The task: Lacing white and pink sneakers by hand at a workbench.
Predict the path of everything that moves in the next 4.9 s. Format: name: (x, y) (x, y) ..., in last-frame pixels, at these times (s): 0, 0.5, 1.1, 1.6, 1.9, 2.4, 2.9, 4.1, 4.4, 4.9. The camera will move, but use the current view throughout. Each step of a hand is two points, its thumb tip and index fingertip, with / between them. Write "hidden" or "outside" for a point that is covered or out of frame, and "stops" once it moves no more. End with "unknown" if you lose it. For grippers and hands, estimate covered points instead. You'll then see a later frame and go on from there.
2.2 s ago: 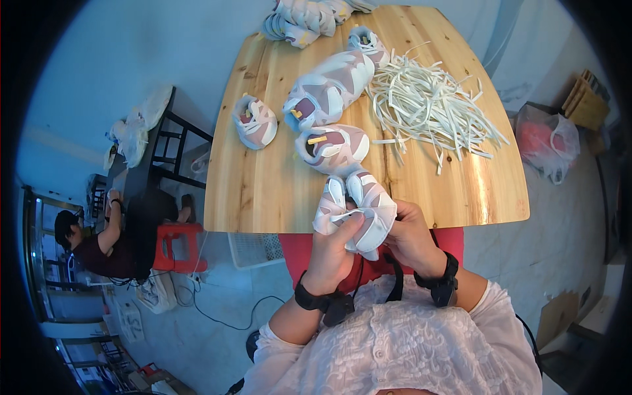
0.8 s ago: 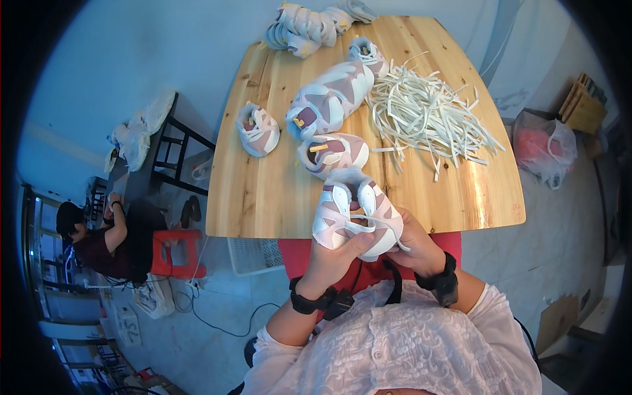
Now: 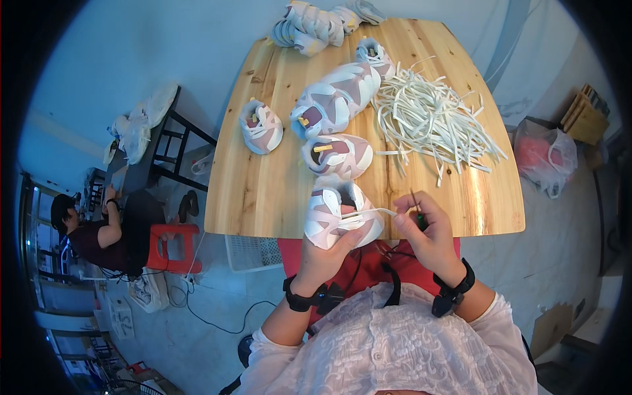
white and pink sneaker upper: (342, 213) (341, 219) (338, 212) (336, 217) (331, 219) (329, 219) (335, 224) (329, 215) (332, 216) (343, 205)
green-handled lacing awl: (419, 212) (364, 224) (367, 205) (369, 207) (370, 208) (406, 203) hidden (373, 228) (365, 215) (365, 206)
white shoelace: (370, 212) (347, 223) (356, 222) (356, 223) (350, 218) (350, 207) hidden (347, 224) hidden hidden
left hand: (360, 232)/(349, 209) (349, 227)/(351, 214) (349, 231)/(351, 215) (348, 233)/(344, 216) (348, 235)/(339, 205) (340, 238)/(336, 219) (354, 233)/(340, 200) (335, 229)/(335, 214) (341, 230)/(342, 215) (367, 227)/(359, 211)
right hand: (397, 218)/(398, 204) (359, 229)/(363, 222) (367, 213)/(364, 204) (371, 228)/(366, 217) (361, 214)/(362, 209) (375, 209)/(378, 197) (366, 223)/(366, 217) (358, 240)/(361, 231) (360, 215)/(359, 207) (363, 210)/(360, 202)

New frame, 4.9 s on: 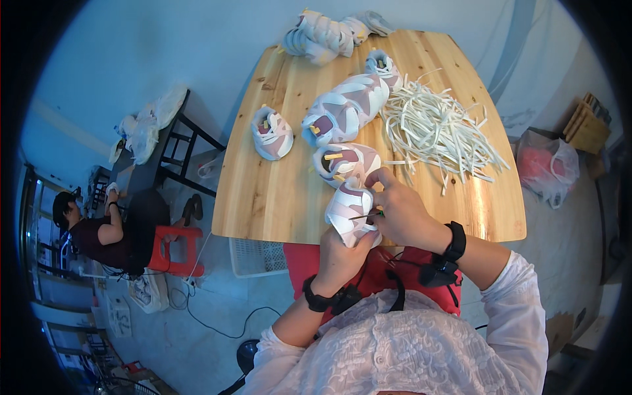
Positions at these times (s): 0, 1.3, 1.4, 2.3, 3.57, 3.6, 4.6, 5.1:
white and pink sneaker upper: (352, 212) (350, 221) (349, 221) (368, 217) (353, 221) stops
green-handled lacing awl: (373, 213) (380, 214) (379, 215) (388, 230) (389, 226) (389, 226) (381, 230) (401, 213)
white shoelace: hidden (358, 219) (358, 219) (377, 231) (364, 220) (364, 220) (362, 224) (368, 214)
left hand: (375, 234)/(367, 218) (352, 225)/(353, 212) (353, 225)/(353, 214) (380, 239)/(373, 223) (353, 224)/(353, 209) (353, 224)/(351, 207) (352, 223)/(362, 217) (346, 219)/(356, 215)
right hand: (371, 217)/(368, 210) (368, 221)/(370, 220) (368, 222)/(370, 219) (386, 230)/(376, 220) (376, 230)/(375, 223) (376, 229)/(375, 222) (371, 231)/(372, 222) (382, 222)/(383, 209)

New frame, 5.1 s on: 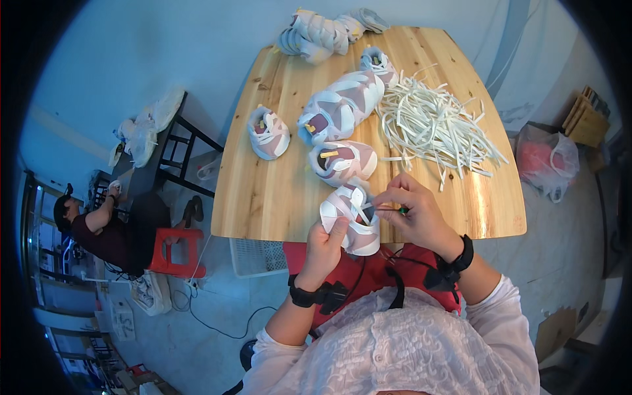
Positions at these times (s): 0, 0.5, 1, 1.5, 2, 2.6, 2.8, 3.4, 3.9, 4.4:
white and pink sneaker upper: (351, 216) (354, 214) (349, 213) (346, 216) (348, 220) (344, 221) (345, 221) (345, 212) (350, 209) (361, 225)
green-handled lacing awl: (397, 209) (379, 209) (391, 204) (382, 208) (377, 211) (376, 230) (370, 227) hidden hidden (388, 206)
white shoelace: (363, 210) (367, 208) (371, 205) (357, 215) (359, 226) (360, 227) (360, 224) (360, 220) (361, 218) (369, 231)
left hand: (342, 216)/(352, 212) (379, 234)/(368, 214) (348, 216)/(348, 204) (348, 218)/(348, 205) (352, 223)/(351, 210) (347, 226)/(343, 215) (348, 225)/(344, 214) (349, 224)/(345, 214) (354, 222)/(353, 212) (357, 227)/(357, 207)
right hand: (378, 218)/(379, 205) (376, 219)/(376, 213) (374, 212)/(373, 210) (367, 218)/(368, 214) (367, 220)/(370, 219) (381, 234)/(383, 228) (380, 234)/(383, 231) (372, 230)/(377, 226) (364, 225)/(364, 229) (378, 220)/(374, 204)

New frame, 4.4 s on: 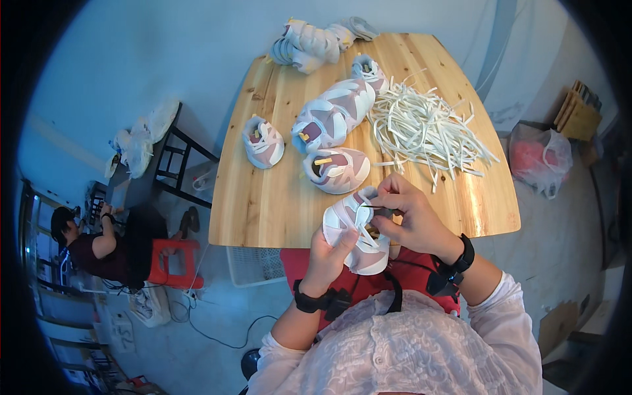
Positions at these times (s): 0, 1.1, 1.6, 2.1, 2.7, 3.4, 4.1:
white and pink sneaker upper: (357, 229) (357, 236) (348, 247) (355, 254) (357, 240) (349, 213) (348, 212)
green-handled lacing awl: (382, 209) (382, 224) (373, 238) (384, 244) (379, 232) (397, 206) (363, 213)
white shoelace: (365, 235) (364, 243) (358, 258) (367, 271) (365, 248) (364, 215) hidden
left hand: (353, 231)/(352, 212) (347, 233)/(355, 216) (342, 254)/(351, 227) (348, 278)/(367, 243) (355, 266)/(364, 238) (348, 218)/(346, 204) (346, 218)/(349, 208)
right hand: (374, 223)/(369, 208) (380, 232)/(375, 226) (367, 242)/(361, 232) (368, 249)/(366, 241) (371, 234)/(364, 222) (381, 214)/(384, 219) (358, 225)/(362, 217)

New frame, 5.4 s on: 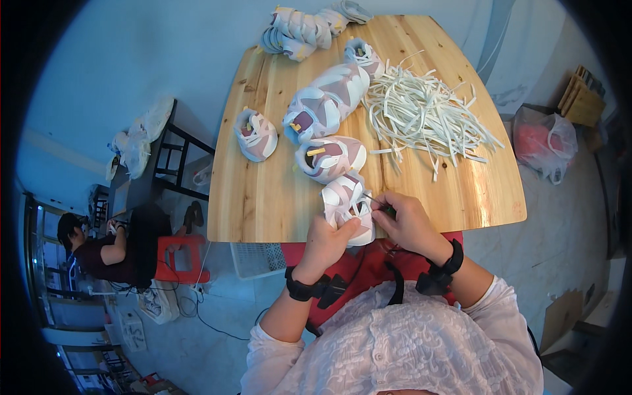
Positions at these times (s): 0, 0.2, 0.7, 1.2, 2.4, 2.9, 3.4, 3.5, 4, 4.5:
white and pink sneaker upper: (348, 206) (346, 208) (337, 211) (331, 212) (342, 212) (347, 199) (326, 204) stops
green-handled lacing awl: (382, 204) (381, 204) (379, 210) (371, 222) hidden hidden (374, 218) (371, 221) (365, 219) (362, 218)
white shoelace: (355, 209) (357, 210) (349, 217) (342, 214) (361, 219) (363, 210) (340, 206) (341, 208) (338, 209) (345, 214)
left hand: (355, 219)/(352, 213) (354, 220)/(353, 210) (353, 224)/(347, 202) (345, 217)/(339, 201) (356, 224)/(349, 212) (361, 217)/(351, 206) (338, 208)/(332, 195) (338, 209)/(333, 194) (336, 214)/(329, 194) (341, 214)/(337, 201)
right hand: (374, 215)/(378, 208) (372, 215)/(374, 208) (365, 224)/(369, 214) (376, 228)/(376, 222) (364, 223)/(367, 226) (372, 220)/(378, 217) (383, 221)/(385, 219) (374, 225)/(377, 222) (366, 220)/(369, 219) (361, 220)/(362, 224)

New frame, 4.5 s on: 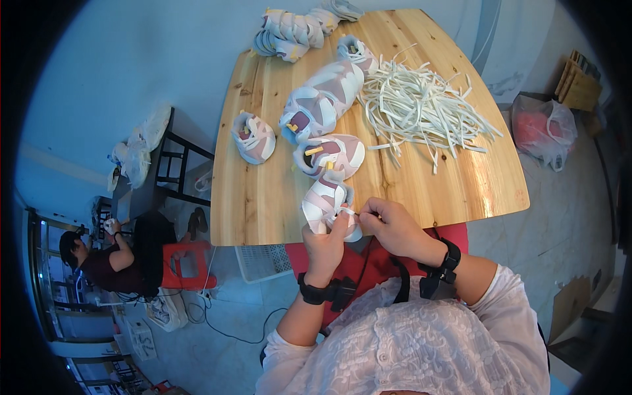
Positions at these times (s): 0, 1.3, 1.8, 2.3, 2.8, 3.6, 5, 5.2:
white and pink sneaker upper: (329, 206) (323, 210) (328, 210) (350, 212) (357, 212) (369, 213) (372, 210) (366, 207)
green-handled lacing awl: (363, 214) (374, 226) (377, 218) (386, 210) (394, 201) (408, 201) (412, 196) (407, 195)
white shoelace: (347, 211) (324, 214) (321, 210) (343, 224) (355, 224) (364, 225) (365, 221) (361, 219)
left hand: (343, 212)/(338, 199) (330, 222)/(321, 203) (326, 218)/(326, 200) (351, 225)/(339, 199) (359, 219)/(347, 196) (367, 220)/(359, 194) (370, 222)/(365, 196) (365, 222)/(354, 190)
right hand: (363, 217)/(365, 221) (361, 227)/(361, 227) (363, 225)/(362, 226) (363, 222)/(353, 208) (369, 222)/(360, 204) (372, 226)/(373, 191) (378, 219)/(371, 197) (378, 222)/(371, 199)

